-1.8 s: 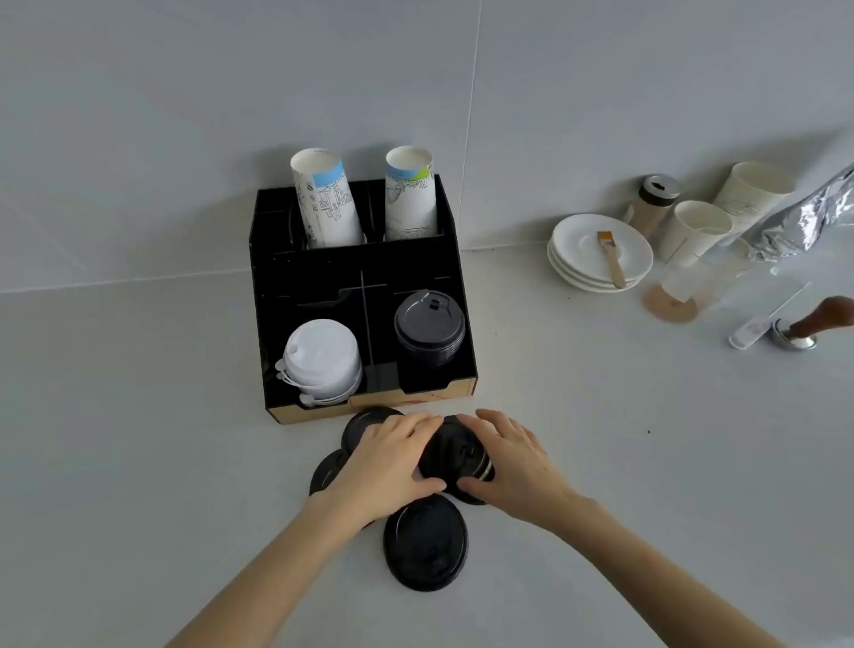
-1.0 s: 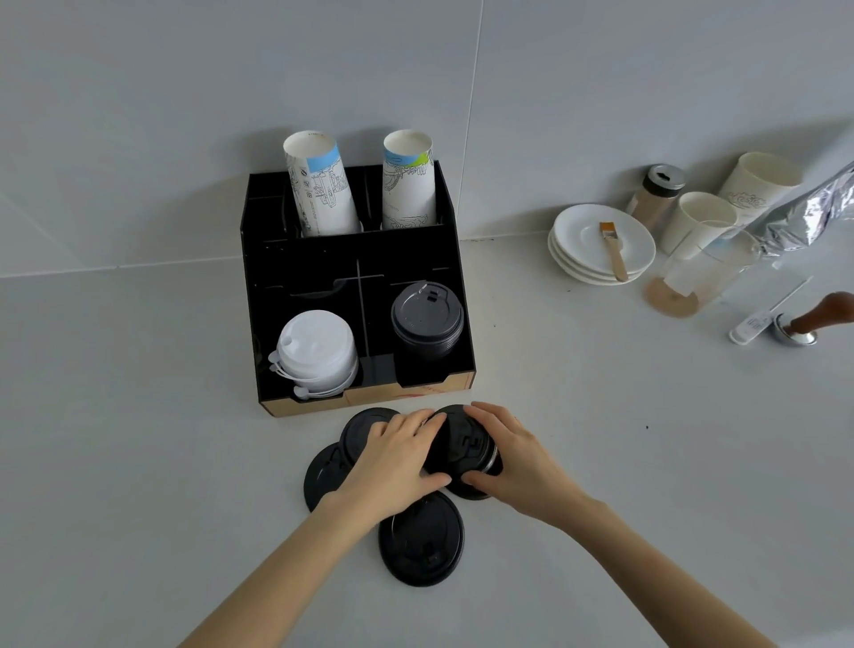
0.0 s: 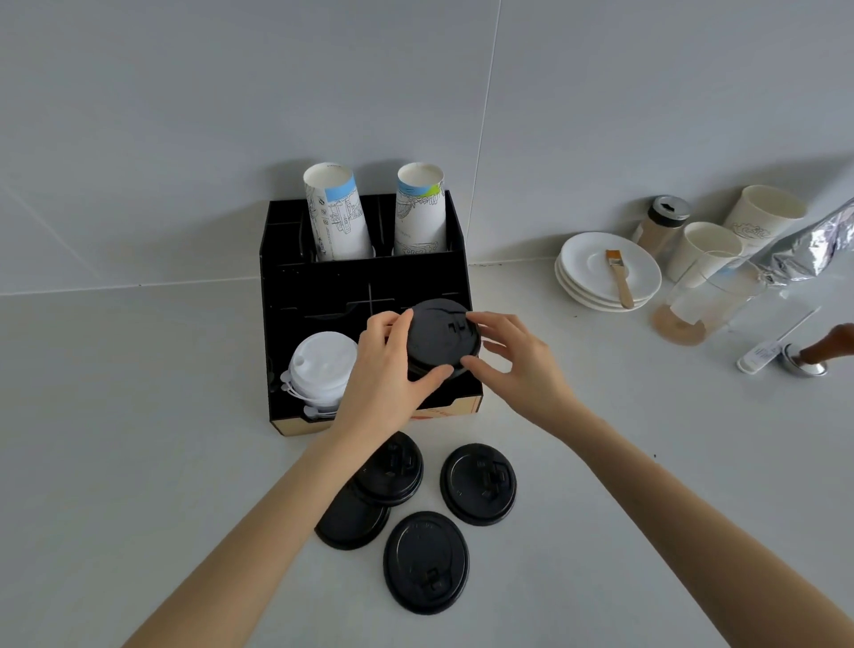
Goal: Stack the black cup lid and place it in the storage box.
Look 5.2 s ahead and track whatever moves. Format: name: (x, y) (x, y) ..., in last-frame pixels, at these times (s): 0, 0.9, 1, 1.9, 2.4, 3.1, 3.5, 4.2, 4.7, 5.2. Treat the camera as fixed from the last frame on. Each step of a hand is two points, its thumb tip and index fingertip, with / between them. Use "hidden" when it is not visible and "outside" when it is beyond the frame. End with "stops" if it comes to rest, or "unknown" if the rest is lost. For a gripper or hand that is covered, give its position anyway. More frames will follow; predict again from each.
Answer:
black cup lid: (478, 484) (478, 484) (478, 484) (478, 484) (478, 484) (481, 463) (474, 401) (439, 324) stops
left hand: (448, 363)/(411, 303) (436, 352)/(406, 311) (437, 353)/(408, 315) (430, 361)/(409, 326) (473, 486)/(461, 425) (484, 478)/(469, 413) (469, 423)/(445, 366) (440, 349)/(407, 311) (435, 354)/(412, 321) (427, 352)/(409, 316)
right hand: (463, 356)/(463, 313) (455, 346)/(446, 302) (456, 347)/(447, 303) (472, 348)/(464, 304) (483, 499)/(485, 421) (487, 494)/(489, 419) (487, 432)/(485, 360) (464, 342)/(454, 299) (462, 342)/(449, 301) (449, 334)/(448, 297)

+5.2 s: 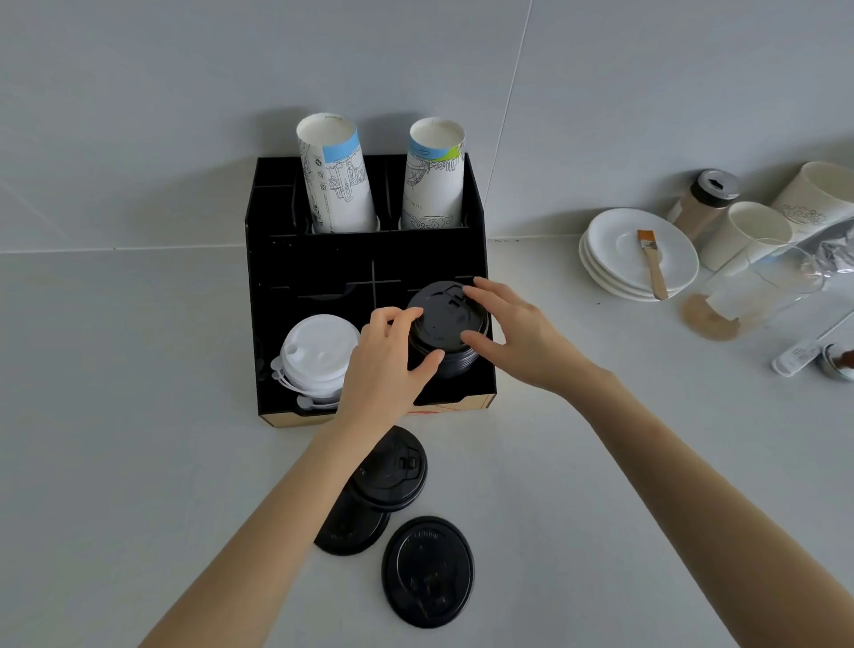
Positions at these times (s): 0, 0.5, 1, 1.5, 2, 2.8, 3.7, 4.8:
black cup lid: (390, 468) (390, 468) (392, 465) (412, 438) (441, 319) stops
left hand: (439, 347)/(419, 303) (390, 453)/(380, 399) (391, 496)/(376, 418) (421, 493)/(394, 395) (448, 364)/(404, 296) (440, 345)/(408, 298) (391, 375)/(366, 324) (345, 551)/(316, 475)
right hand: (464, 327)/(465, 282) (405, 458)/(398, 408) (407, 492)/(402, 433) (437, 469)/(423, 406) (467, 349)/(456, 291) (475, 328)/(451, 281) (447, 355)/(429, 303) (378, 517)/(359, 459)

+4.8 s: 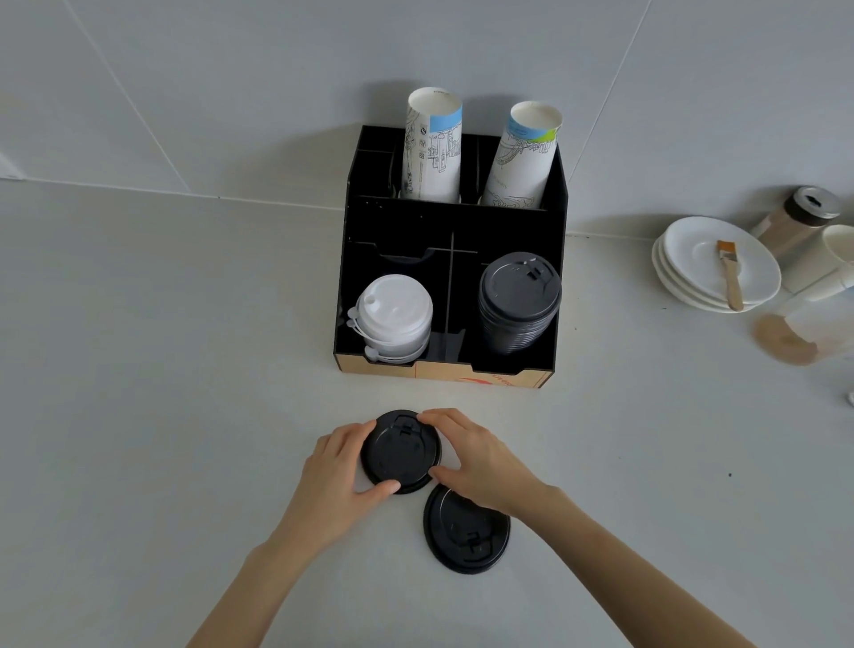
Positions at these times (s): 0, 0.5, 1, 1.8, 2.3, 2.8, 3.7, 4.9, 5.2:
black cup lid: (400, 452) (407, 445) (452, 384) (533, 277) (527, 280) (525, 281) (529, 290) stops
black cup lid: (467, 528) (467, 528) (467, 528) (467, 528) (467, 528) (467, 528) (467, 528) (488, 508) (493, 471)
left hand: (401, 481)/(375, 416) (410, 475)/(384, 409) (460, 421)/(422, 348) (517, 302)/(506, 250) (511, 302)/(505, 247) (512, 309)/(503, 250) (456, 481)/(452, 416) (499, 562)/(476, 460) (515, 527)/(478, 429)
right hand: (427, 463)/(416, 409) (434, 460)/(423, 409) (475, 410)/(467, 354) (551, 309)/(551, 268) (536, 311)/(542, 274) (537, 315)/(544, 276) (513, 494)/(515, 438) (491, 551)/(505, 473) (494, 518)/(521, 436)

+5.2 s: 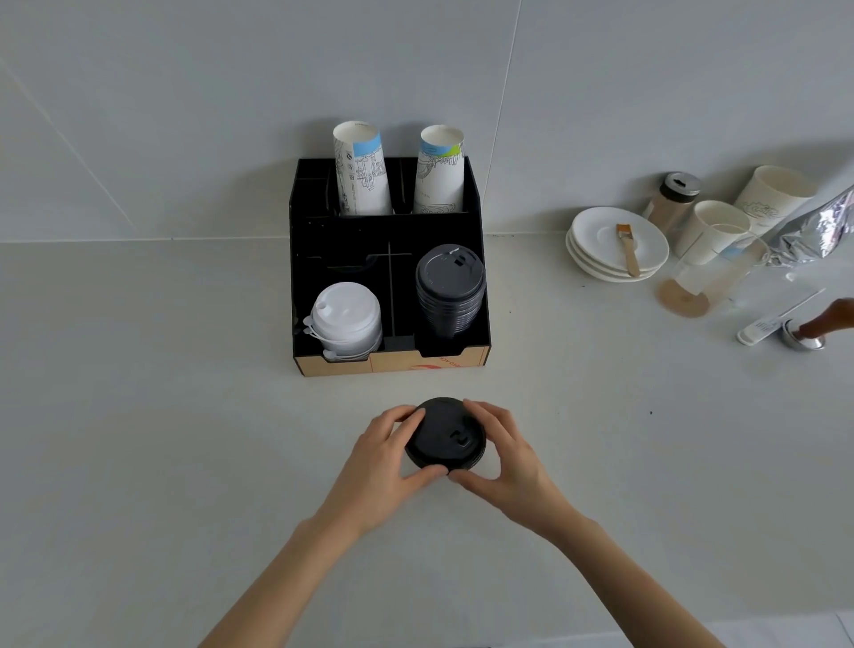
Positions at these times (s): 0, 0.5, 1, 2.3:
black cup lid: (446, 434) (439, 344) (451, 269) (449, 275)
left hand: (461, 466)/(426, 398) (439, 368)/(415, 312) (442, 294)/(421, 242) (459, 291)/(422, 252)
right hand: (448, 470)/(462, 397) (452, 376)/(466, 313) (463, 291)/(473, 244) (468, 267)/(460, 239)

